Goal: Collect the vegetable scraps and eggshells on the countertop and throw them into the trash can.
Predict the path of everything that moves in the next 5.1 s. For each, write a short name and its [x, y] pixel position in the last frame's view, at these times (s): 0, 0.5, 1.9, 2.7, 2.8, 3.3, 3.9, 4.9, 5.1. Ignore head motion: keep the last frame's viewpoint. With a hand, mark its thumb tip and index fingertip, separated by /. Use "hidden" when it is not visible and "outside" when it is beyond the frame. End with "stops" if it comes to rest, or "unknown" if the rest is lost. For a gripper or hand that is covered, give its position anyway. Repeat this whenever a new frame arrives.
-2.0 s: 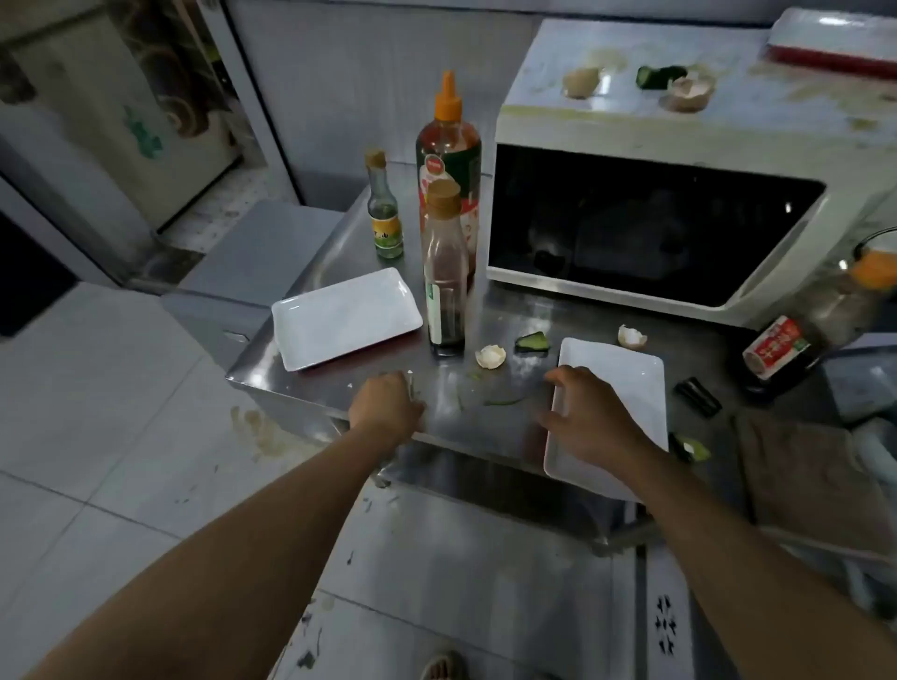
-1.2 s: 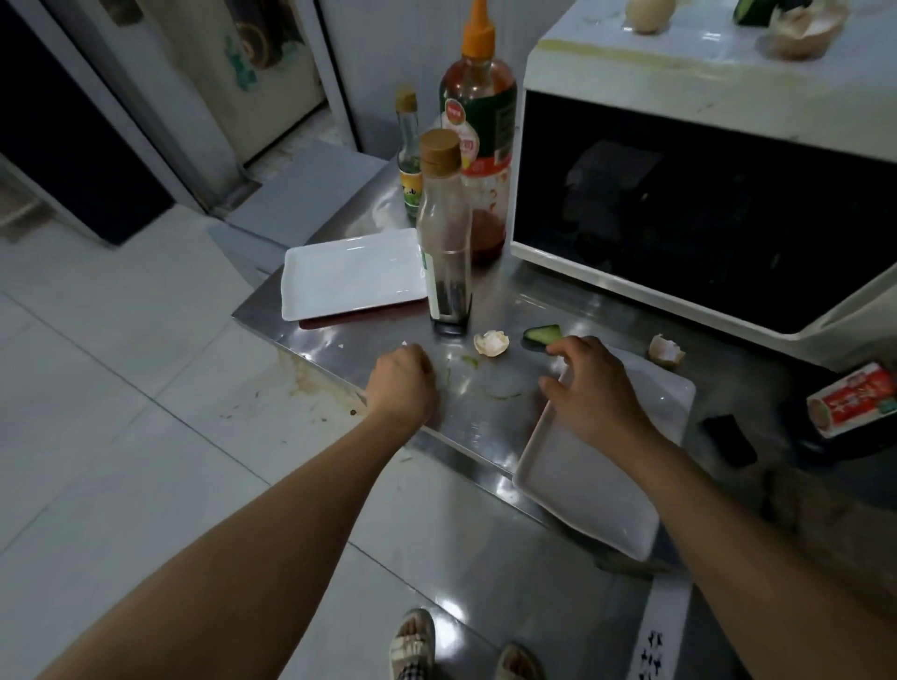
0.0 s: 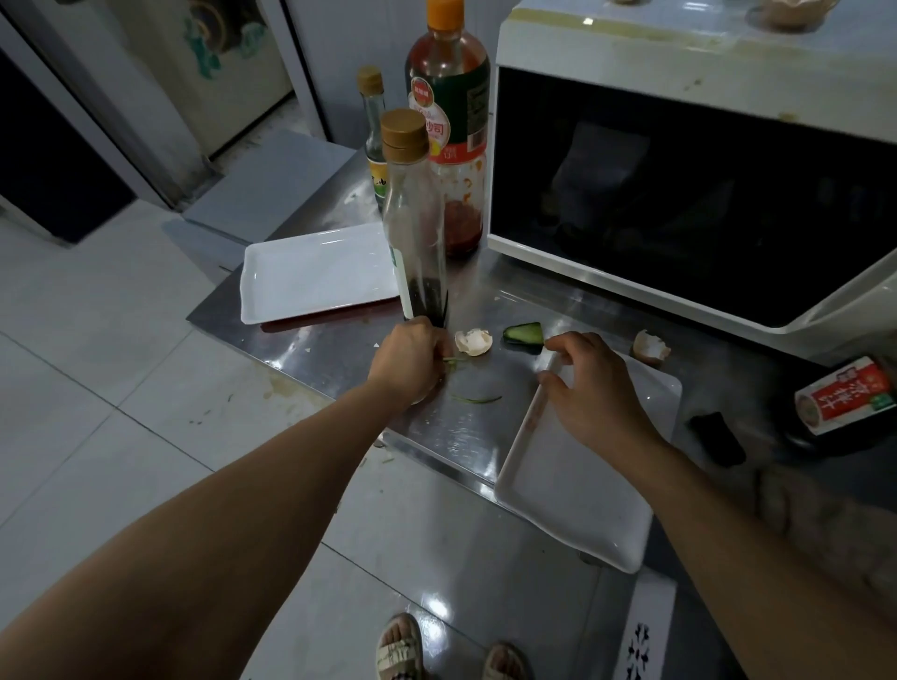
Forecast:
green cucumber scrap: [523, 335] [523, 335] [523, 335] [523, 335] [523, 335] [534, 332] [530, 332] [554, 333] [578, 356]
thin green vegetable strips: [481, 400] [481, 400] hidden [505, 358] [514, 342] [526, 327] [524, 327] [552, 336] [577, 353]
left hand: [434, 361]/[447, 362] [428, 364]/[444, 360] [479, 394]/[479, 390] [501, 366]/[502, 364] [509, 347]/[509, 349] [522, 324]/[527, 321] [530, 333]/[531, 314] [558, 350]/[561, 321] [579, 374]/[588, 345]
right hand: [544, 367]/[546, 337] [543, 374]/[545, 345] [580, 395]/[587, 363] [640, 402]/[643, 368] [648, 398]/[651, 362] [634, 377]/[644, 348] [632, 379]/[641, 351] [673, 406]/[686, 373] [717, 443]/[730, 412]

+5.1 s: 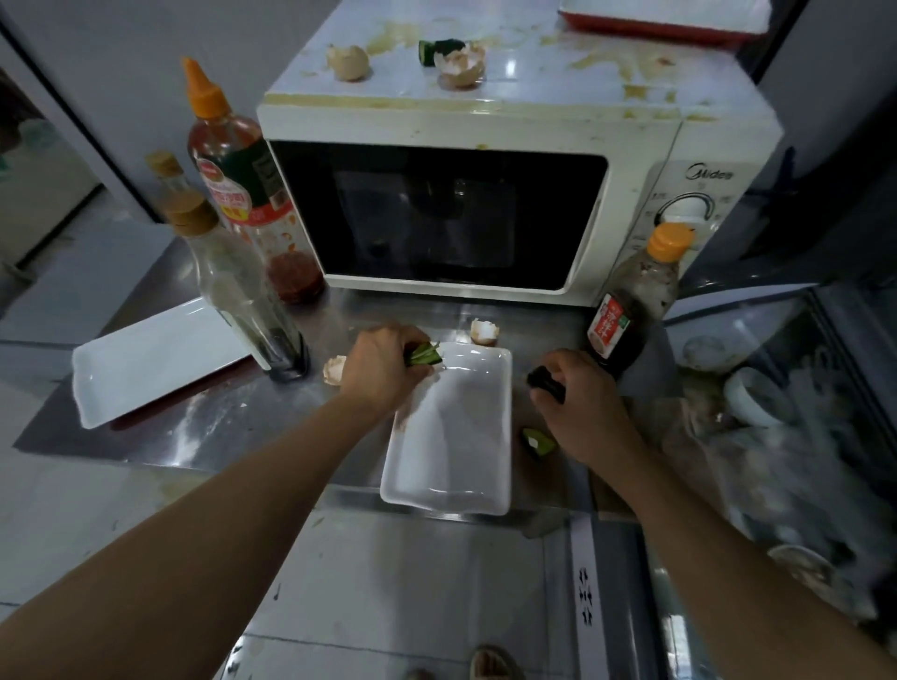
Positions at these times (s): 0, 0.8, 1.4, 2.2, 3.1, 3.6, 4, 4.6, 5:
green cucumber scrap: [423, 356] [461, 405] [465, 381] [461, 372] [424, 309] [364, 191] [345, 89] [409, 17] [435, 23]
cucumber end piece: [538, 442] [531, 439] [552, 386] [541, 368] [532, 308] [519, 191] [508, 52] outside [520, 5]
dark cucumber peel chunk: [545, 381] [545, 381] [545, 381] [539, 376] [527, 314] [507, 189] [495, 39] outside outside
thin green vegetable strips: [428, 355] [466, 407] [469, 381] [466, 372] [428, 307] [373, 186] [353, 86] [414, 13] [438, 19]
left hand: [427, 370]/[427, 345] [463, 418]/[465, 390] [465, 391]/[467, 367] [461, 381]/[463, 359] [424, 324]/[428, 294] [370, 205]/[373, 158] [356, 105]/[353, 58] [412, 31]/[411, 7] [443, 44]/[437, 19]
right hand: [535, 389]/[538, 362] [521, 442]/[533, 411] [545, 389]/[552, 366] [538, 380]/[541, 357] [520, 311]/[521, 289] [503, 193]/[506, 160] [498, 54]/[497, 26] [507, 7]/outside [511, 12]/outside

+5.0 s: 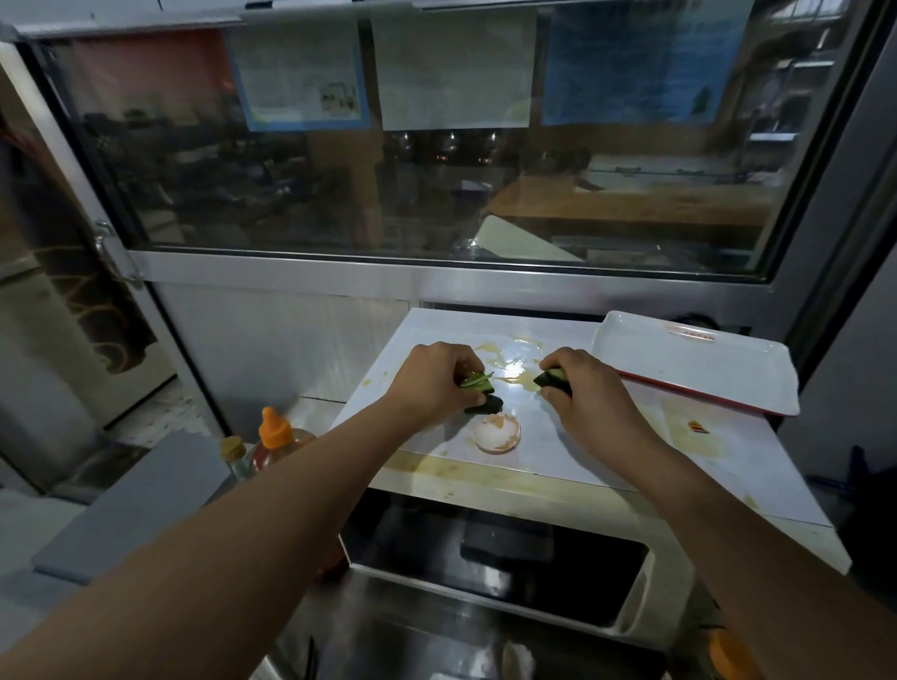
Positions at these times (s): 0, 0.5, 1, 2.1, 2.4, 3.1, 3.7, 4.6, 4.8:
green cucumber scrap: [476, 381] [475, 390] [466, 378] outside hidden hidden hidden hidden hidden
cucumber end piece: [552, 379] [547, 379] [545, 378] outside hidden hidden hidden hidden hidden
dark cucumber peel chunk: [548, 383] [543, 382] [541, 381] outside hidden hidden hidden hidden hidden
dark green cucumber chunk: [485, 405] [488, 405] [482, 391] outside hidden hidden hidden hidden hidden
thin green vegetable strips: [479, 377] [477, 385] [468, 373] outside hidden hidden hidden hidden hidden
left hand: [483, 399]/[479, 375] [476, 414]/[479, 385] [474, 400]/[469, 373] outside unknown
right hand: [544, 383]/[542, 366] [539, 381]/[537, 366] [537, 379]/[533, 363] outside unknown

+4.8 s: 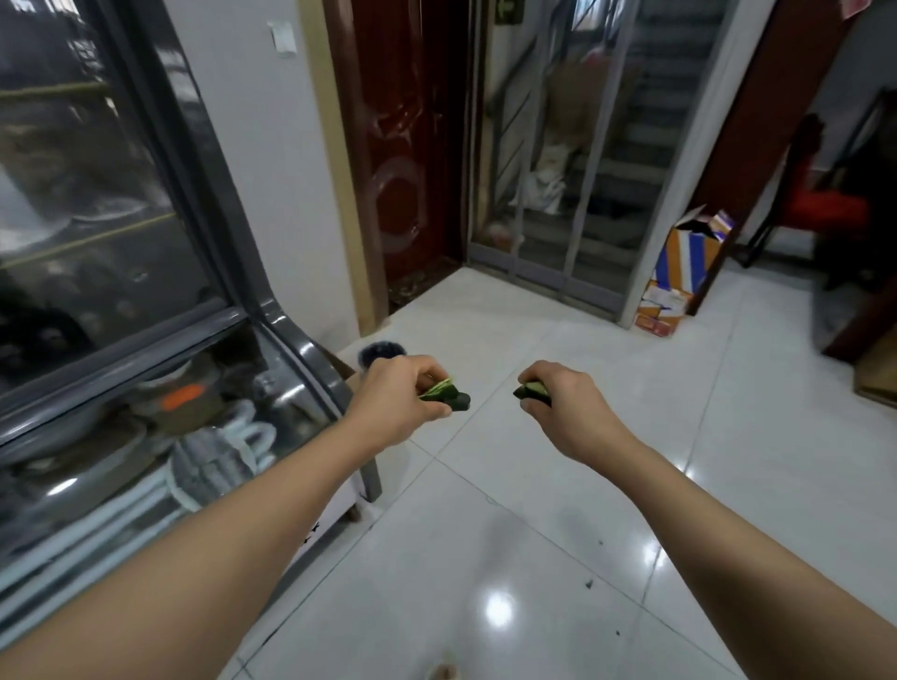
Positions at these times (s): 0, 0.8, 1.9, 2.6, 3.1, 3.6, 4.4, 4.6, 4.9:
green cucumber scrap: [440, 391] [471, 239] [431, 164] [406, 143] [405, 149] [389, 165] [391, 261] [394, 290] [397, 319]
cucumber end piece: [533, 391] [518, 244] [445, 172] [396, 165] [387, 175] [371, 194] [376, 278] [382, 306] [387, 336]
dark cucumber peel chunk: [527, 394] [516, 242] [443, 176] [392, 174] [383, 188] [368, 208] [376, 288] [381, 315] [386, 345]
dark green cucumber chunk: [457, 401] [482, 246] [428, 181] [390, 180] [386, 198] [375, 214] [387, 297] [390, 323] [392, 349]
thin green vegetable strips: [437, 387] [469, 239] [420, 179] [384, 179] [382, 198] [373, 215] [385, 299] [388, 325] [389, 351]
left hand: [456, 406]/[452, 378] [480, 247]/[476, 235] [429, 185]/[423, 178] [393, 182]/[384, 179] [390, 199]/[381, 200] [379, 214]/[371, 215] [389, 296]/[384, 299] [393, 322]/[387, 326] [394, 349]/[388, 352]
right hand: [527, 388]/[524, 373] [514, 235]/[511, 230] [444, 175]/[439, 173] [393, 172]/[387, 173] [383, 188]/[376, 189] [370, 207]/[363, 210] [378, 288]/[373, 291] [384, 315]/[378, 319] [387, 344]/[382, 349]

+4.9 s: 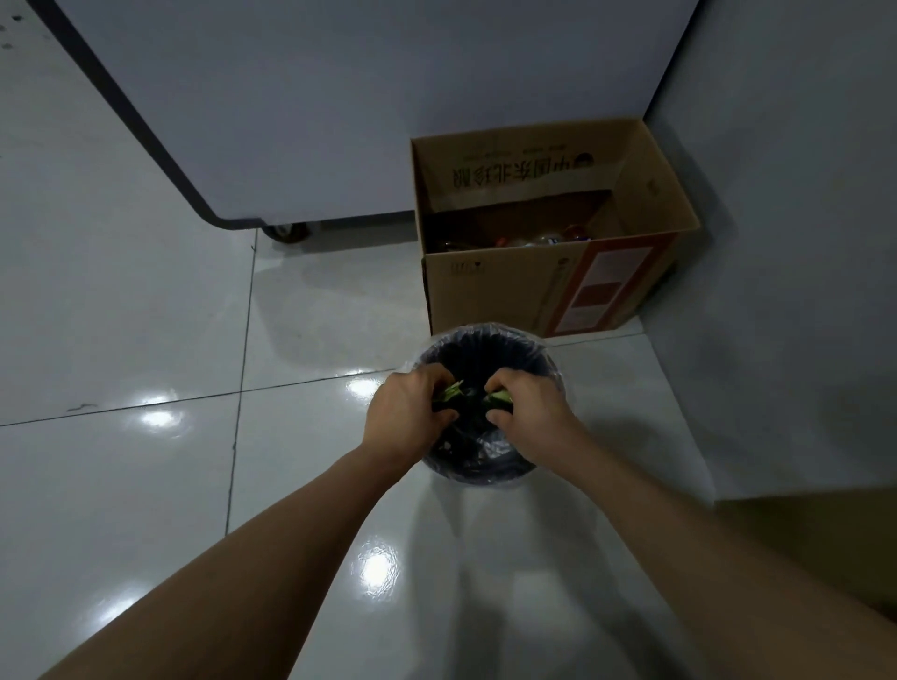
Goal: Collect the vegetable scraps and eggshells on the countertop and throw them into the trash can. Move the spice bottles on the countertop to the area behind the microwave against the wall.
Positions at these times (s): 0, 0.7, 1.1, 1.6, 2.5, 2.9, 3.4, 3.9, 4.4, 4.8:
green cucumber scrap: [450, 394] [464, 380] [485, 357] [485, 357] hidden hidden hidden hidden hidden hidden
cucumber end piece: [498, 400] [500, 444] [500, 444] [500, 444] hidden hidden hidden hidden hidden hidden
left hand: [453, 411]/[451, 386] [452, 397]/[454, 360] [444, 324]/[436, 261] unknown
right hand: [488, 405]/[487, 382] [491, 427]/[488, 378] [521, 382]/[508, 312] unknown

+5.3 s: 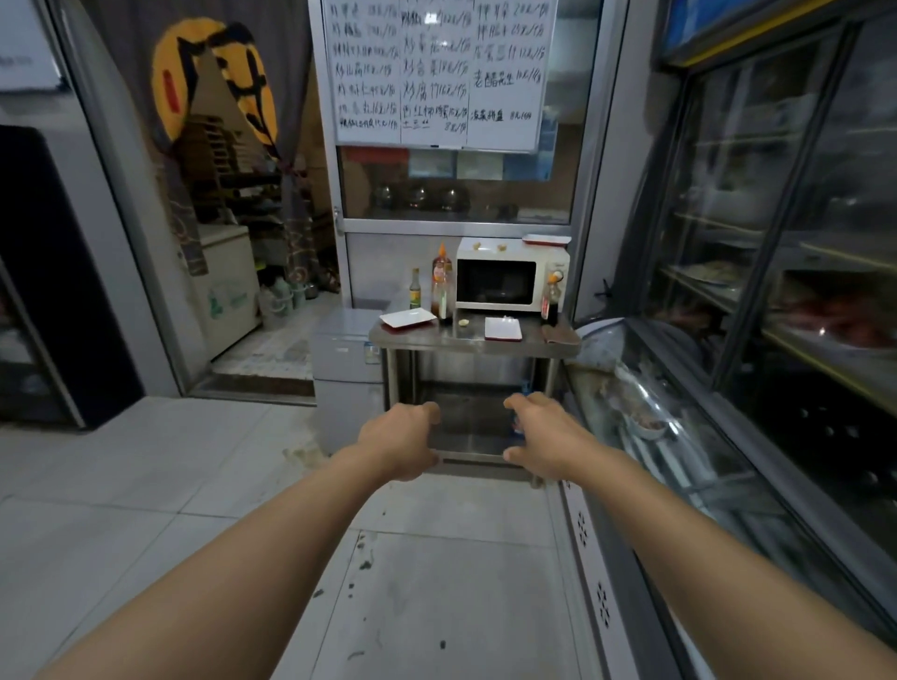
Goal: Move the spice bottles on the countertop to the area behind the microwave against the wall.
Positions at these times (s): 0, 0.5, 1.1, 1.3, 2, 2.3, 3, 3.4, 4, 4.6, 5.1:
broken eggshell half: [464, 322] [464, 322] [464, 322] [464, 322] [464, 322] [464, 322] [472, 317] [476, 314] [481, 301] [481, 264] [478, 242]
broken eggshell half: hidden hidden [507, 316] [507, 316] [507, 316] [507, 316] [508, 317] [508, 319] [511, 308] [511, 266] [508, 238]
left hand: [440, 449]/[440, 411] [451, 351]/[449, 332] [461, 308]/[458, 294] [467, 303]/[464, 290] [471, 307]/[467, 302] [470, 316]/[467, 312] [468, 322]/[465, 323] [476, 315]/[474, 315] [479, 302]/[478, 301] [483, 267]/[480, 260] [481, 246]/[477, 238]
right hand: [501, 446]/[506, 395] [497, 352]/[501, 319] [499, 305]/[505, 286] [502, 294]/[506, 277] [502, 300]/[505, 290] [503, 308]/[507, 301] [505, 312]/[507, 309] [505, 316]/[501, 314] [508, 305]/[504, 304] [507, 266]/[507, 259] [504, 240]/[504, 234]

